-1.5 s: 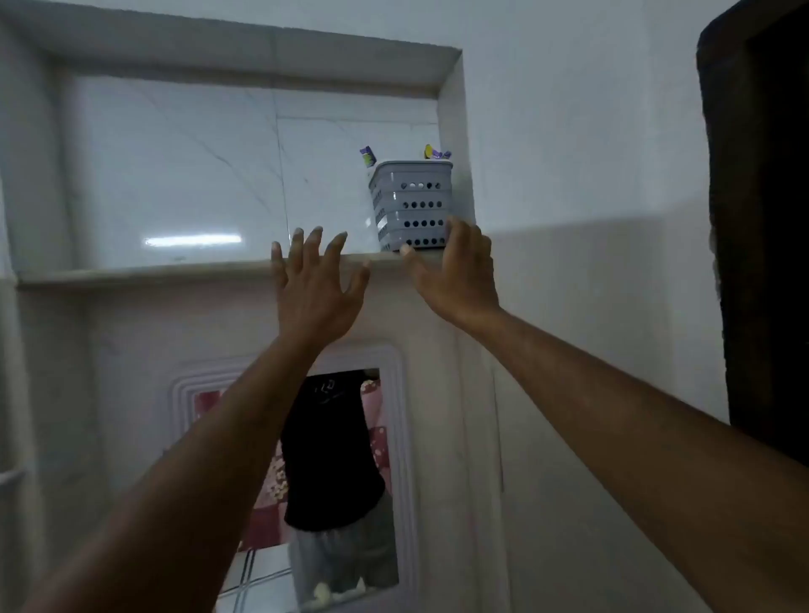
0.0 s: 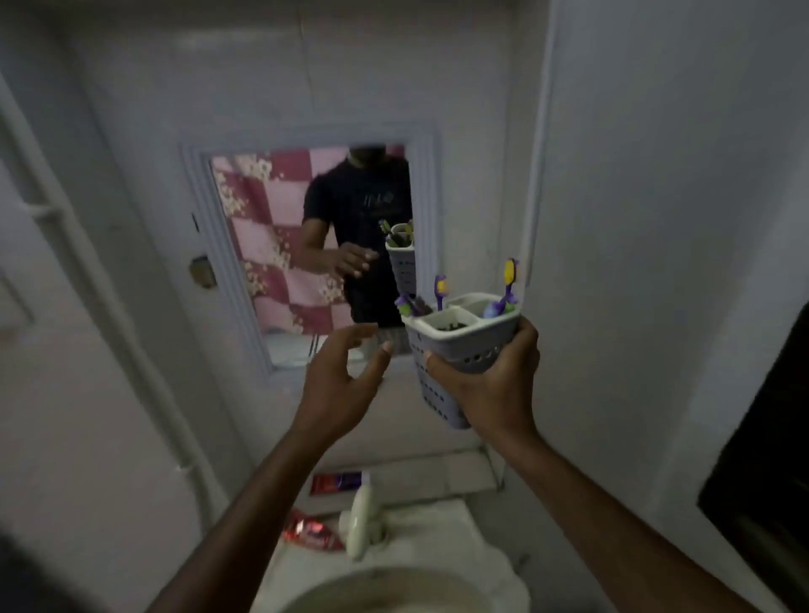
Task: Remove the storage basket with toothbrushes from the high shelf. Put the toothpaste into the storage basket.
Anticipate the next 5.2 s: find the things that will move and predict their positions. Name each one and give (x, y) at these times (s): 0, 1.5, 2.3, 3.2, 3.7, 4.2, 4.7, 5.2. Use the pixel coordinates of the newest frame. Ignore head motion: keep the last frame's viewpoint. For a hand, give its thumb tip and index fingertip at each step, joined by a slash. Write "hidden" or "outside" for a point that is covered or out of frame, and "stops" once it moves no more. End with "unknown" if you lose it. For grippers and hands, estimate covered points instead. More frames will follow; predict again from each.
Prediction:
gray perforated toothbrush basket: (463, 356) (409, 503) (416, 501) (420, 489) (414, 489) (414, 489) (419, 493) (416, 486)
red toothpaste tube: (312, 532) (307, 519) (406, 455) (417, 454) (407, 448) (408, 448) (416, 459) (413, 449)
red and purple toothpaste tube: (339, 482) (339, 482) (339, 482) (339, 482) (346, 483) (339, 473) (367, 458) (400, 482)
left hand: (386, 346)/(375, 327) (313, 520)/(304, 513) (401, 448)/(399, 441) (342, 470)/(342, 470) (339, 491)/(340, 474) (345, 482)/(334, 473) (358, 466)/(358, 453) (389, 462)/(391, 458)
right hand: (427, 360)/(496, 318) (378, 534)/(437, 498) (386, 534)/(441, 503) (389, 506)/(442, 482) (389, 504)/(431, 479) (387, 501)/(431, 477) (387, 523)/(438, 490) (388, 515)/(433, 478)

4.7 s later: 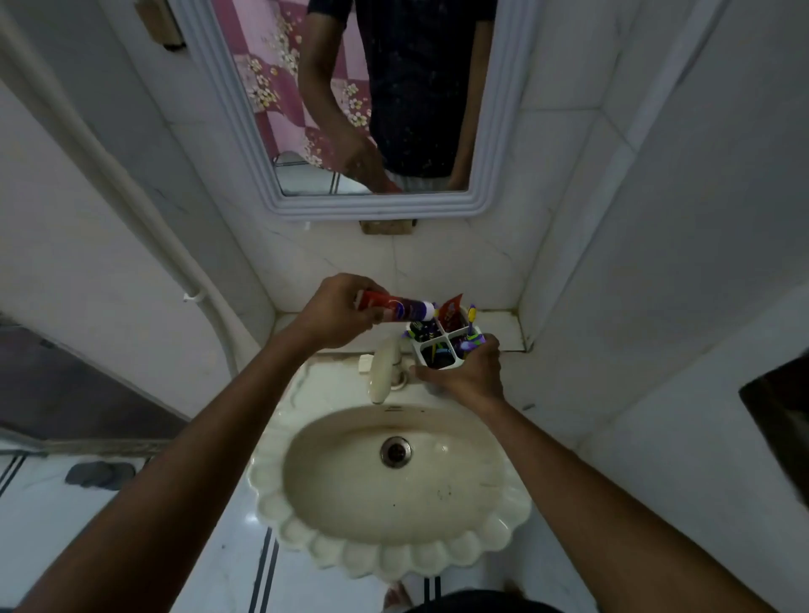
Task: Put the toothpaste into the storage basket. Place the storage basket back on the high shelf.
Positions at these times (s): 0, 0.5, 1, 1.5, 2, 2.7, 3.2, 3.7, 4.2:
gray perforated toothbrush basket: (446, 345) (443, 338) (447, 336) (493, 253) outside hidden hidden hidden hidden
red toothpaste tube: (451, 313) (447, 301) (448, 290) (505, 171) hidden hidden hidden hidden hidden
red and purple toothpaste tube: (394, 306) (428, 334) (434, 321) (478, 205) outside hidden hidden hidden hidden
left hand: (384, 313)/(384, 299) (419, 312)/(422, 308) (419, 301)/(404, 284) (418, 231)/(393, 197) outside unknown
right hand: (411, 370)/(467, 344) (412, 363)/(463, 332) (414, 341)/(470, 309) (456, 235)/(536, 206) outside unknown

